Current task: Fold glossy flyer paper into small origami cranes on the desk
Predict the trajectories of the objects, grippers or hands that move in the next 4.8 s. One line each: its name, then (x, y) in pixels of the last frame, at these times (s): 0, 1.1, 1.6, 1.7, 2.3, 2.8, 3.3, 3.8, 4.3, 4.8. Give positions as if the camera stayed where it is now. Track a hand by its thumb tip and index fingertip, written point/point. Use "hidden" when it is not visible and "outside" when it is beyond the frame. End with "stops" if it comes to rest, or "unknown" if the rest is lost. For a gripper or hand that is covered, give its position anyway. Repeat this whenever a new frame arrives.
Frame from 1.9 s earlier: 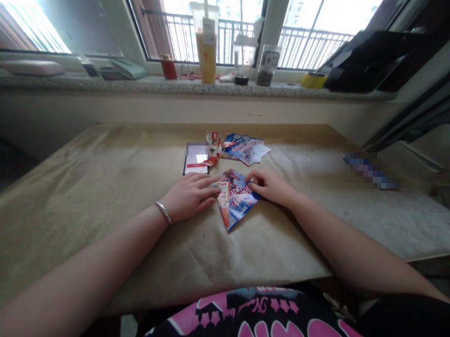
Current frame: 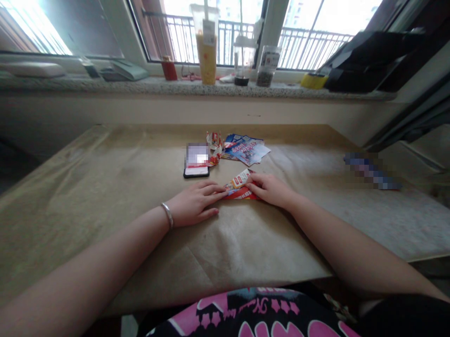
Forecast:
left hand: (218, 210)/(230, 193) (221, 213)/(234, 196) (221, 209)/(235, 196) (221, 209)/(235, 197) (220, 211)/(234, 197) (219, 213)/(234, 197) (219, 213)/(232, 197) (218, 207)/(228, 204) stops
right hand: (247, 186)/(250, 191) (252, 182)/(255, 184) (253, 182)/(254, 182) (253, 181)/(253, 179) (237, 190)/(239, 191) (236, 190)/(240, 191) (234, 195)/(232, 196) (235, 199)/(232, 201) stops

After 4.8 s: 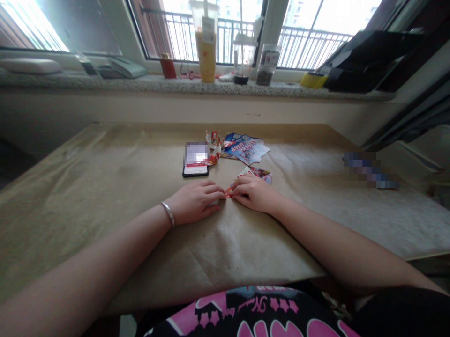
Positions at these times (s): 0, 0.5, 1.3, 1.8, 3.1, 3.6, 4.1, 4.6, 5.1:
colorful glossy flyer sheet: (246, 181) (247, 181) (247, 181) (246, 180) (239, 177) stops
right hand: (233, 197)/(231, 200) (234, 197)/(232, 200) (232, 196)/(229, 196) (232, 196)/(228, 197) (238, 195)/(235, 197) (247, 191)/(241, 194) (245, 191)/(239, 193) (251, 188)/(247, 193) (256, 186)/(251, 190)

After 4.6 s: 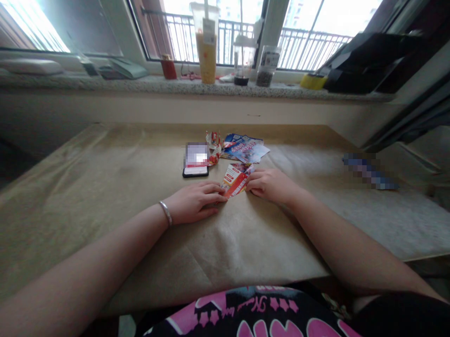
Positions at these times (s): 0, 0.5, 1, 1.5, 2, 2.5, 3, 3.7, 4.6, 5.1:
colorful glossy flyer sheet: (236, 179) (237, 179) (238, 179) (238, 179) (238, 179) (232, 187) (231, 191) (232, 193) (231, 194) (231, 190)
left hand: (217, 210)/(228, 202) (217, 210)/(227, 202) (217, 210)/(228, 202) (217, 209)/(227, 202) (217, 209)/(228, 202) (222, 211)/(234, 208) (218, 201)/(227, 195) (218, 198)/(224, 198) (214, 196)/(221, 170) (206, 191)/(219, 184)
right hand: (250, 189)/(246, 193) (255, 186)/(251, 191) (260, 185)/(257, 188) (264, 183)/(260, 187) (265, 183)/(261, 187) (245, 185)/(246, 178) (244, 186)/(239, 178) (248, 181)/(246, 186) (243, 201)/(234, 183) (245, 195)/(238, 179)

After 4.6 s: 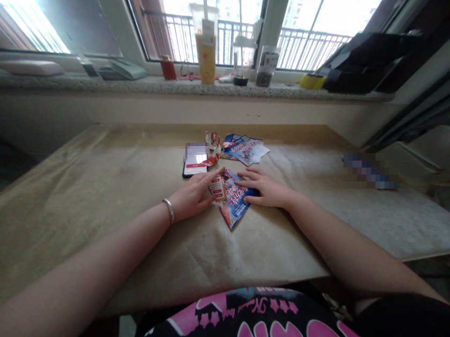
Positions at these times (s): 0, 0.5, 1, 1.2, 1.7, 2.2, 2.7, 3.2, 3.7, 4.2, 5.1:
colorful glossy flyer sheet: (231, 195) (232, 190) (230, 188) (230, 187) (230, 187) (229, 179) (229, 176) (228, 177) (229, 178) (228, 178) (229, 189)
left hand: (215, 196)/(222, 170) (207, 191)/(219, 184) (207, 196)/(213, 193) (207, 195)/(210, 193) (206, 193)/(204, 192) (203, 188)/(202, 190) (207, 183)/(202, 187) (207, 183)/(201, 184) (204, 184)/(203, 184) (203, 183)/(203, 183) (214, 203)/(225, 204)
right hand: (244, 201)/(234, 183) (246, 196)/(238, 180) (249, 196)/(242, 192) (252, 197)/(244, 193) (258, 197)/(244, 192) (256, 187)/(253, 189) (245, 180)/(252, 185) (242, 184)/(248, 180) (253, 183)/(248, 181) (253, 186)/(250, 185) (247, 205)/(241, 201)

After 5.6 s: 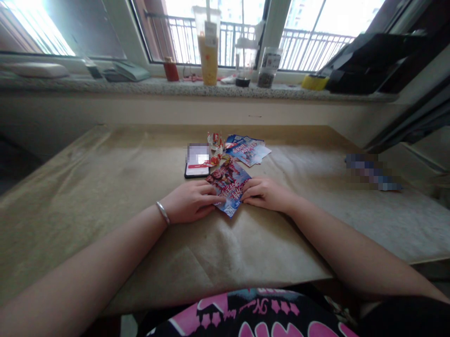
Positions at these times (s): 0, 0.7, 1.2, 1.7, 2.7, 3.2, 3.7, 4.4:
left hand: (216, 206)/(227, 202) (220, 207)/(219, 207) (221, 197)/(216, 203) (217, 191)/(212, 200) (216, 190)/(210, 194) (212, 193)/(214, 193) (211, 195)/(217, 195) (216, 196)/(215, 197)
right hand: (244, 202)/(241, 204) (240, 196)/(238, 199) (238, 197)/(237, 199) (240, 195)/(237, 194) (239, 195)/(233, 193) (237, 196)/(229, 194) stops

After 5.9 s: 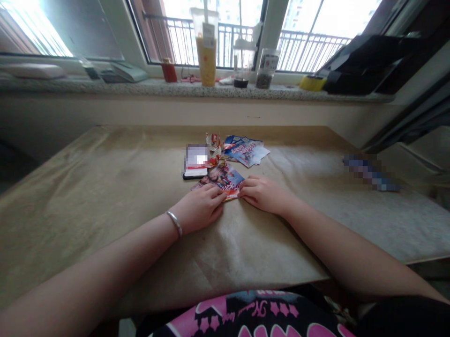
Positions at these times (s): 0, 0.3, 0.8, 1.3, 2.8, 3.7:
right hand: (242, 196)/(239, 198) (239, 199)/(231, 201) (239, 201)/(235, 202) (241, 199)/(240, 200) (262, 193)/(261, 197) (247, 197)/(241, 199)

